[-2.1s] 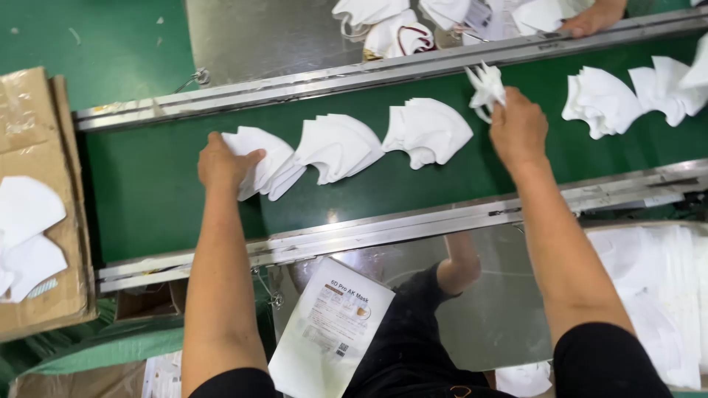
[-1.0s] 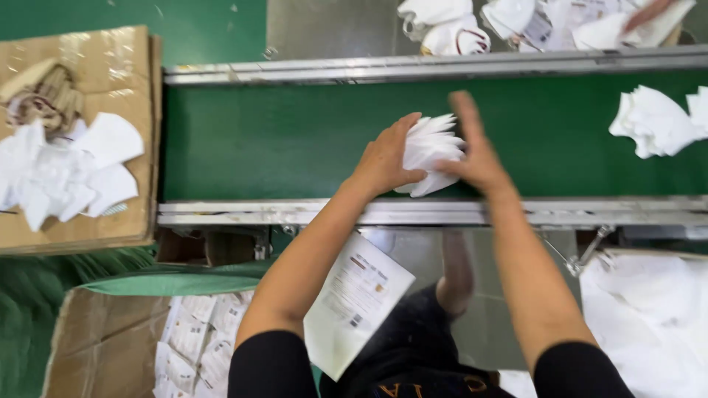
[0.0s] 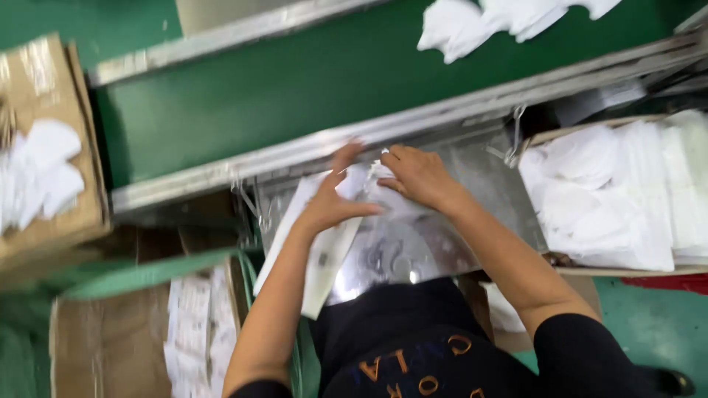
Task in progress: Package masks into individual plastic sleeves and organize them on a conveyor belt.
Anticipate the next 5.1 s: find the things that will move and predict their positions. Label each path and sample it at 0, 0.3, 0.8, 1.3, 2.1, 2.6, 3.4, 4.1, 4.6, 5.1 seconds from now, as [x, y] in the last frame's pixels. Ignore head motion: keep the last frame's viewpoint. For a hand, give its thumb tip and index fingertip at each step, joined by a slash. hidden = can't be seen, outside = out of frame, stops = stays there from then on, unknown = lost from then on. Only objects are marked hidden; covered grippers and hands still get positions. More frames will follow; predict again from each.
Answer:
stack of white masks: [382, 190] [399, 208] [391, 213] [420, 188] [414, 199] [388, 155] [403, 155] [384, 152] [390, 162] [382, 155]
printed plastic mask sleeve: [315, 243] [315, 243] [315, 243] [346, 227] [375, 222] [380, 220] [385, 217] [370, 214] [375, 214] [377, 197]
left hand: [375, 206]/[352, 137] [401, 230]/[388, 179] [383, 239]/[374, 190] [340, 218]/[339, 210] [361, 173]/[368, 176] [394, 208]/[394, 200] [403, 210]/[400, 204] [385, 199]/[379, 191] [388, 195]/[355, 159] [389, 219]/[385, 198]
right hand: [383, 176]/[393, 158] [399, 236]/[401, 185] [396, 225]/[392, 197] [425, 187]/[426, 161] [421, 210]/[414, 171] [394, 173]/[391, 146] [419, 176]/[409, 154] [400, 187]/[384, 138] [412, 201]/[391, 171] [403, 186]/[390, 162]

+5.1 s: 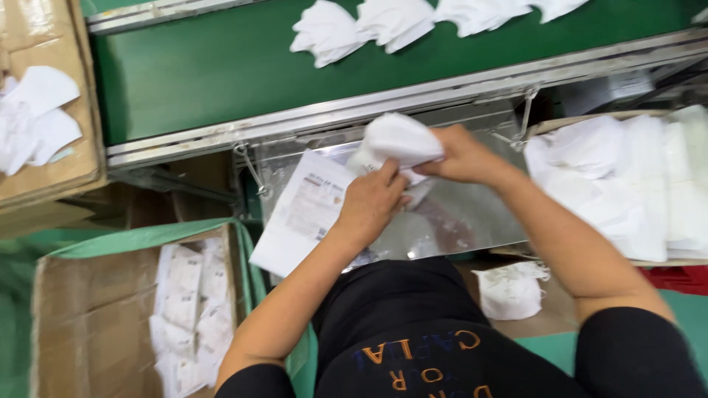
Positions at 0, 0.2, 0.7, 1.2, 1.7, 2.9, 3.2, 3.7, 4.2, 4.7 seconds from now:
stack of white masks: [400, 140] [386, 154] [388, 158] [404, 179] [392, 185] hidden hidden hidden hidden hidden
printed plastic mask sleeve: [393, 182] [383, 181] [395, 207] [409, 211] [392, 196] [427, 157] [462, 147] stops
stack of white masks: [329, 32] [329, 32] [329, 32] [329, 32] [329, 32] [329, 32] [329, 32] [272, 28] outside [369, 35]
left hand: [404, 205]/[402, 183] [405, 197]/[407, 189] [376, 182]/[355, 152] [404, 187]/[395, 166] [403, 187]/[393, 172] [399, 134]/[382, 128] [361, 111]/[361, 103] [286, 63]/[261, 59] [334, 50]/[315, 28] [378, 71]/[357, 31]
right hand: [419, 173]/[407, 148] [403, 178]/[393, 151] [415, 186]/[408, 164] [428, 203]/[421, 193] [418, 187]/[407, 173] [485, 73]/[510, 48] [474, 7]/outside [321, 76]/[328, 27] [351, 66]/outside [384, 53]/[385, 38]

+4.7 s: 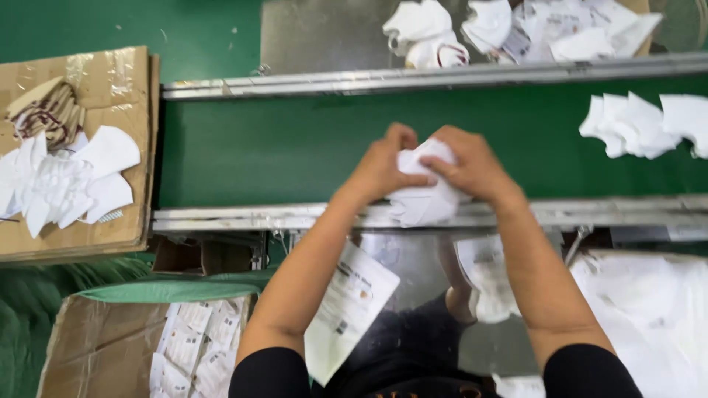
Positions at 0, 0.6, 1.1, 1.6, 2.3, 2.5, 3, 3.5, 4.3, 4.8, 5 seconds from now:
stack of white masks: [426, 182] [429, 267] [416, 287] [397, 313] [430, 271] [429, 260] [411, 261] [438, 292] [420, 255] [418, 276] [413, 271]
printed plastic mask sleeve: [348, 304] [348, 304] [348, 304] [348, 304] [336, 294] [341, 295] [387, 313] [391, 315] [404, 301] [394, 327] [392, 322]
left hand: [421, 174]/[406, 133] [387, 248]/[377, 203] [408, 305]/[416, 257] [381, 311]/[390, 280] [364, 252]/[358, 235] [344, 261]/[346, 254] [375, 298]/[380, 292] [392, 292]/[397, 284] [411, 285]/[416, 277] [399, 289]/[389, 258] [402, 289]/[389, 259]
right hand: [429, 161]/[432, 146] [419, 250]/[427, 234] [398, 305]/[425, 251] [388, 326]/[398, 283] [437, 273]/[443, 244] [439, 259]/[441, 235] [404, 278]/[409, 244] [446, 292]/[434, 254] [430, 284]/[416, 233] [428, 302]/[413, 264] [433, 301]/[421, 273]

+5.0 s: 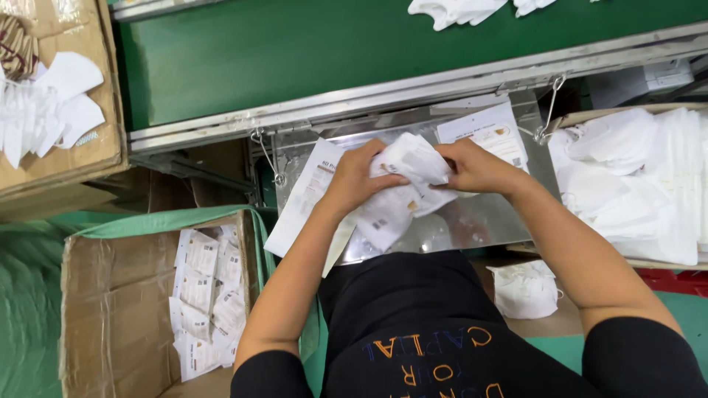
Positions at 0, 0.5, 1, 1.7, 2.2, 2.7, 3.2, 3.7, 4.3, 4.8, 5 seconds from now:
stack of white masks: [412, 161] [410, 180] hidden hidden hidden hidden hidden hidden hidden hidden hidden
printed plastic mask sleeve: [396, 205] [401, 202] [418, 213] [415, 211] [432, 159] [437, 149] stops
stack of white masks: hidden hidden hidden [644, 201] [619, 191] [615, 190] [558, 181] [462, 144] [432, 158] [442, 161] [431, 166]
left hand: [404, 182]/[388, 158] [407, 196]/[397, 166] [406, 197]/[401, 181] [388, 183]/[382, 188] [404, 167]/[383, 139] [404, 171]/[387, 141] [497, 187]/[492, 144] [424, 142]/[442, 137] [393, 156]/[404, 154] [404, 159]/[411, 161] [398, 161]/[403, 157]
right hand: [436, 194]/[421, 170] [437, 212]/[419, 190] [428, 204]/[417, 193] [422, 217]/[415, 198] [569, 193]/[594, 184] [573, 197]/[589, 185] [547, 192]/[550, 184] [581, 194]/[616, 182] [629, 190]/[640, 193] [609, 196]/[640, 187] [639, 196]/[649, 200]

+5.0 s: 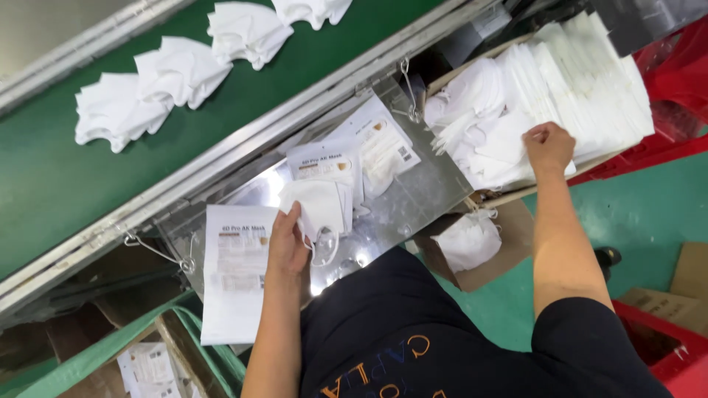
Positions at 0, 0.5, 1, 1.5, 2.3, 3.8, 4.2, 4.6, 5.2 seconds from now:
stack of white masks: [316, 210] [338, 209] [298, 193] [66, 142] [76, 122] [199, 188] [261, 264] [276, 321] [282, 244]
printed plastic mask sleeve: [238, 273] [238, 273] [238, 273] [238, 273] [238, 273] [238, 273] [238, 273] [238, 273] [258, 280]
left hand: [295, 203]/[300, 194] [317, 198]/[324, 190] [303, 182]/[302, 164] [86, 127]/[82, 122] [115, 123]/[131, 139] [137, 207]/[90, 189] [159, 239]/[146, 221] [311, 302]/[287, 269] [244, 252]/[241, 250]
right hand: [522, 132]/[532, 132] [515, 141]/[545, 132] [358, 165]/[356, 149] [216, 119]/[204, 56] [160, 148]/[128, 98] [221, 146]/[227, 125] [262, 238]/[262, 231] [310, 310]/[292, 273] [316, 211]/[309, 186]

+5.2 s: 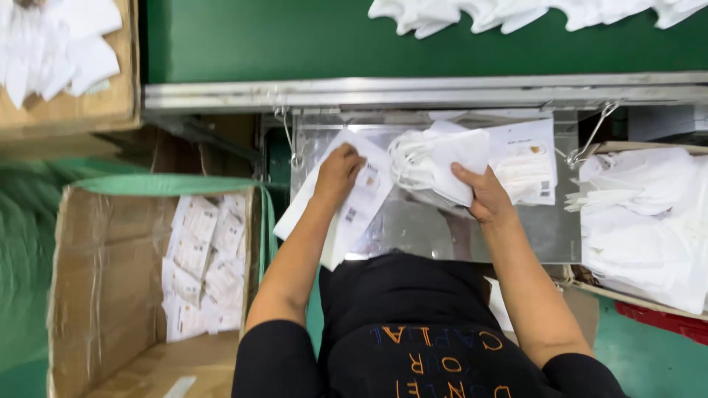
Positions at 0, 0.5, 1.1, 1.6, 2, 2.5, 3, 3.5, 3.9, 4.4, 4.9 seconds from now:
stack of white masks: [442, 164] [426, 153] [501, 193] [415, 103] [416, 130] [417, 166] hidden hidden hidden hidden hidden
printed plastic mask sleeve: [360, 193] [415, 190] [403, 162] [393, 150] [403, 176] [412, 200] [410, 197] [411, 200] [509, 176] [502, 162] [502, 162]
stack of white masks: [415, 14] [415, 14] [415, 14] [415, 14] [415, 14] [415, 14] [415, 14] [415, 14] [415, 14] [342, 25] [342, 24]
stack of white masks: [597, 11] [597, 11] [597, 11] [597, 11] [597, 11] [597, 11] [597, 11] [597, 11] [597, 11] outside outside
left hand: [362, 165]/[362, 162] [405, 190]/[404, 168] [408, 167]/[410, 157] [422, 162]/[421, 154] [418, 152]/[380, 87] [421, 182]/[410, 158] [402, 168]/[400, 167] [405, 157]/[403, 161] [496, 159]/[484, 125] [345, 10]/[296, 12] [338, 16]/[312, 30]
right hand: [455, 165]/[456, 144] [417, 172]/[418, 145] [484, 164]/[477, 144] [420, 131]/[419, 98] [437, 165]/[420, 129] [442, 188]/[430, 181] [426, 171]/[418, 158] [442, 206]/[435, 195] [582, 45]/outside [481, 4]/outside [386, 15]/outside

